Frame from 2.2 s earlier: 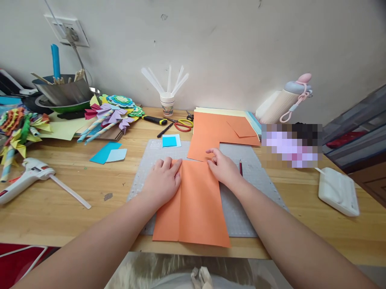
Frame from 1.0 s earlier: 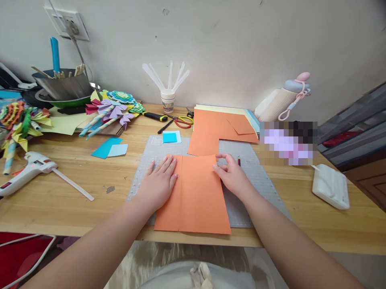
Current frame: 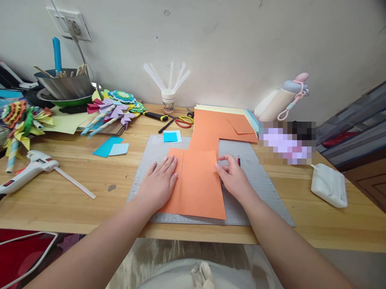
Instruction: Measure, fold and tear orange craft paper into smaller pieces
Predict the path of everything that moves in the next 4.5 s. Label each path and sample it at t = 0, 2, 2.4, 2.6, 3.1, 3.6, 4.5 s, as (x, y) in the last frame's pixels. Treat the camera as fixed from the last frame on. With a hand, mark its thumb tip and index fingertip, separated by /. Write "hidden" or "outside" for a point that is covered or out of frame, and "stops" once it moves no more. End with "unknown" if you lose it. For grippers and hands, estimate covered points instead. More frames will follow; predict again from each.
orange paper sheet: (194, 182) (199, 185) (200, 186) (201, 186) (207, 188) (217, 185) (218, 184)
long narrow orange paper strip: hidden (174, 172) (174, 172) (174, 172) (174, 173) (172, 191) (143, 142)
left hand: (175, 175)/(177, 161) (173, 194)/(179, 177) (174, 194)/(178, 177) (173, 194)/(178, 177) (175, 203)/(178, 179) (150, 228)/(172, 215) (133, 156)/(143, 147)
right hand: (216, 168)/(218, 163) (221, 199)/(225, 202) unknown

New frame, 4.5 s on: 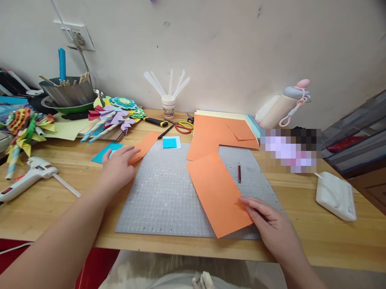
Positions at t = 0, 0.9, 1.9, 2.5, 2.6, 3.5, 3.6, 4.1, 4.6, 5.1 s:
orange paper sheet: (218, 193) (176, 195) (168, 179) (168, 179) (167, 178) (171, 176) (170, 176) (168, 184) stops
left hand: (131, 164)/(142, 154) (144, 225)/(166, 213) (152, 180)/(153, 181) (153, 181)/(153, 181) (153, 180)/(153, 180) (177, 200)/(191, 187) (175, 198)/(188, 188) (170, 216)/(186, 203) (172, 216)/(186, 199) (171, 216)/(188, 202)
right hand: (248, 206)/(239, 202) (229, 214)/(223, 192) (209, 214)/(213, 188) (189, 264)/(184, 222) outside (186, 175)/(180, 165) (186, 176)/(180, 167) (189, 181)/(179, 174) stops

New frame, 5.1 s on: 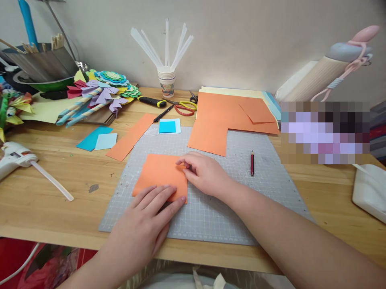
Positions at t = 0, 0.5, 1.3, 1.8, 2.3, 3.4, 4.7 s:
right hand: (190, 170)/(178, 167) (198, 165)/(179, 164) (204, 169)/(184, 171) (205, 169)/(183, 170) (205, 170)/(183, 171) (206, 169)/(183, 171) (181, 170)/(189, 171)

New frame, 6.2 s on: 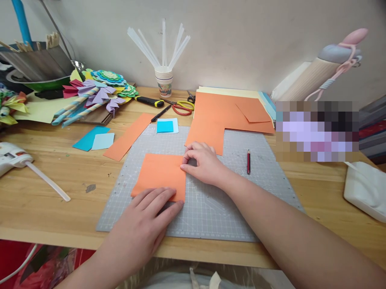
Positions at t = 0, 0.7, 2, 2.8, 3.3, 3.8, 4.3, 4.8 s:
orange paper sheet: (160, 176) (160, 176) (160, 176) (160, 177) (160, 179) (154, 176) (153, 177) (158, 180)
left hand: (160, 216)/(182, 204) (161, 215)/(182, 204) (160, 215)/(181, 205) (164, 216)/(172, 205) (118, 213)/(121, 213) (134, 212)/(148, 206) (126, 212)/(141, 210) (132, 213)/(154, 208)
right hand: (182, 166)/(185, 167) (181, 165)/(184, 167) (182, 166)/(185, 167) (183, 166)/(184, 167) (183, 166)/(185, 167) (161, 208)/(156, 202) (157, 215)/(154, 210) (200, 217)/(185, 211)

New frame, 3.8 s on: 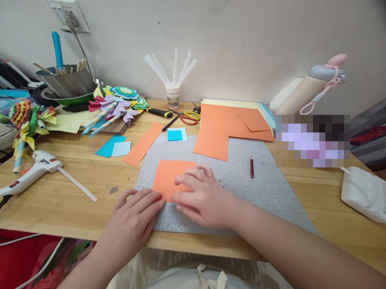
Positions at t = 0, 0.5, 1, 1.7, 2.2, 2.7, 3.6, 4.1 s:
orange paper sheet: (172, 178) (170, 179) (175, 182) (174, 182) (174, 182) (186, 188) (214, 195) (214, 197)
left hand: (157, 208)/(167, 204) (151, 208)/(162, 207) (154, 210)/(172, 206) (137, 210)/(159, 205) (147, 188)/(157, 188) (174, 183)/(174, 188) (187, 178)/(195, 179) (189, 182)/(200, 170)
right hand: (181, 205)/(175, 201) (176, 211)/(172, 208) (212, 214)/(199, 210) (204, 215)/(191, 210) (202, 216)/(191, 210) (224, 202)/(217, 187) (224, 175)/(226, 177) (237, 175)/(235, 174)

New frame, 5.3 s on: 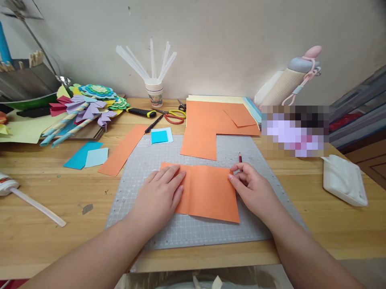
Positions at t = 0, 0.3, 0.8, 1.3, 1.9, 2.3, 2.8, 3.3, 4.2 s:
orange paper sheet: (205, 192) (206, 193) (207, 193) (210, 194) (231, 195) (230, 197) (218, 153) (198, 142) (197, 143)
small orange paper rectangle: hidden hidden hidden hidden (173, 188) (173, 191) (156, 134) (146, 128) (127, 136)
left hand: (180, 186)/(185, 174) (181, 188)/(185, 170) (180, 187)/(185, 170) (180, 187)/(185, 169) (172, 170)/(169, 158) (176, 181)/(168, 177) (146, 137)/(140, 139) (143, 143)/(138, 141) (146, 148)/(143, 141)
right hand: (231, 176)/(232, 175) (230, 179)/(230, 177) (235, 183)/(237, 181) (236, 201)/(239, 199) (259, 207)/(258, 205) (262, 211)/(259, 210) (241, 165)/(238, 161) (207, 145)/(208, 138) (247, 111)/(263, 104)

